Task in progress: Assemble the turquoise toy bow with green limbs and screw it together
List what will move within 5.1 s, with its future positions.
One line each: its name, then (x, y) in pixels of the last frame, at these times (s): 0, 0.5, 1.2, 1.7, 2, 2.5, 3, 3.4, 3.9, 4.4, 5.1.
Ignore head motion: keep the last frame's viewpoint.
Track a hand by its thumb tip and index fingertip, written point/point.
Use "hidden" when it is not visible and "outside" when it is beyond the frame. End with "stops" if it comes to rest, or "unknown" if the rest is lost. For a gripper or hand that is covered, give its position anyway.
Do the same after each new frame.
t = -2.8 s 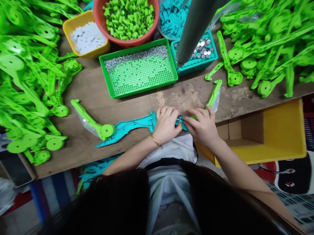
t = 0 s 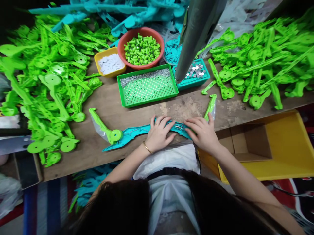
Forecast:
left hand: (175, 134)/(175, 122) (174, 133)/(175, 124) (178, 134)/(178, 124) (183, 135)/(183, 128) (183, 136)/(184, 126) (161, 122)/(163, 118) (163, 121)/(165, 122) (163, 123)/(165, 123) (166, 122)/(165, 126) (161, 122)/(164, 122) (162, 123)/(165, 123)
right hand: (187, 128)/(184, 123) (188, 129)/(185, 128) (187, 131)/(186, 130) (187, 130)/(187, 130) (189, 130)/(188, 128) (187, 128)/(186, 124) stops

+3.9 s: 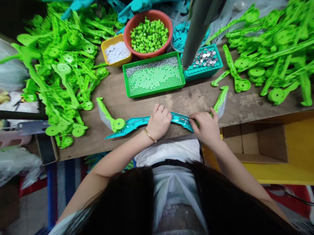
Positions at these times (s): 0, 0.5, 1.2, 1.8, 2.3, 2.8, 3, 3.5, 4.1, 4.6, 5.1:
turquoise toy bow with green limbs: (165, 120) (165, 121) (165, 120) (165, 120) (162, 121) (163, 121) (156, 124) (156, 123) (161, 120) stops
left hand: (170, 115)/(168, 118) (165, 114)/(168, 115) (165, 115)/(168, 115) (164, 119)/(166, 112) (161, 148)/(163, 144) (152, 137)/(152, 130) (148, 128)/(142, 120) (146, 128)/(142, 122) (170, 125)/(166, 116) stops
right hand: (190, 120)/(190, 120) (190, 119)/(190, 119) (190, 119)/(190, 119) (190, 118)/(190, 118) (171, 115)/(169, 112) (169, 115)/(168, 113) (156, 120)/(155, 117) (151, 121)/(149, 120) (168, 116)/(167, 114) (170, 116)/(170, 114) (169, 116)/(167, 115)

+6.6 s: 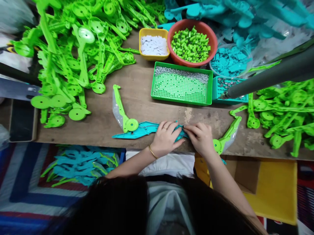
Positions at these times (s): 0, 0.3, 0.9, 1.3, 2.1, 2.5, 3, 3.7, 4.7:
left hand: (184, 139)/(181, 129) (184, 139)/(181, 129) (183, 138)/(184, 127) (188, 141)/(190, 131) (189, 139)/(191, 132) (190, 139)/(190, 132) (190, 139)/(190, 132) (189, 139)/(190, 132) (196, 145)/(199, 135)
right hand: (185, 130)/(184, 128) (186, 130)/(184, 128) (204, 133)/(201, 129) (205, 138)/(202, 136) (202, 143)/(202, 143) (207, 147)/(208, 147) (205, 146)/(209, 139) (205, 143)/(204, 142) (204, 144)/(203, 146)

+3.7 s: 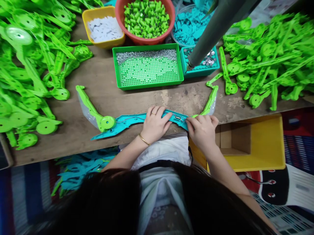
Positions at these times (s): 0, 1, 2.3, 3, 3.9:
left hand: (171, 121)/(171, 114) (178, 125)/(179, 115) (179, 128)/(182, 119) (180, 128)/(181, 120) (176, 125)/(174, 114)

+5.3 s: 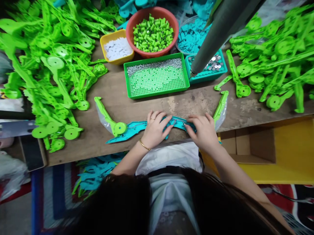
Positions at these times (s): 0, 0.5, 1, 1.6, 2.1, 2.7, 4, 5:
right hand: (185, 125)/(186, 121) (202, 124)/(198, 122) (195, 130)/(197, 129) (200, 132)/(199, 129) (198, 127)/(194, 121) (194, 142)/(196, 131) (194, 132)/(192, 131) (192, 126)/(189, 123)

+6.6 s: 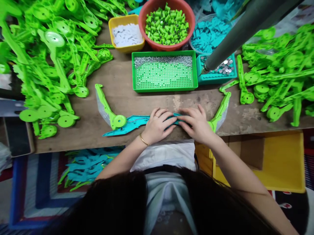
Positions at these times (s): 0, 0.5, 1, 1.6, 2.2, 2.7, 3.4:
left hand: (175, 126)/(177, 119) (175, 128)/(177, 121) (175, 127)/(176, 121) (174, 126)/(175, 121) (189, 135)/(190, 130) (193, 137)/(192, 132) (190, 136)/(191, 130)
right hand: (179, 122)/(176, 119) (181, 119)/(181, 119) (181, 117)/(181, 119) (207, 120)/(204, 119) (197, 133)/(195, 130) (193, 130)/(193, 130) (193, 129)/(193, 127)

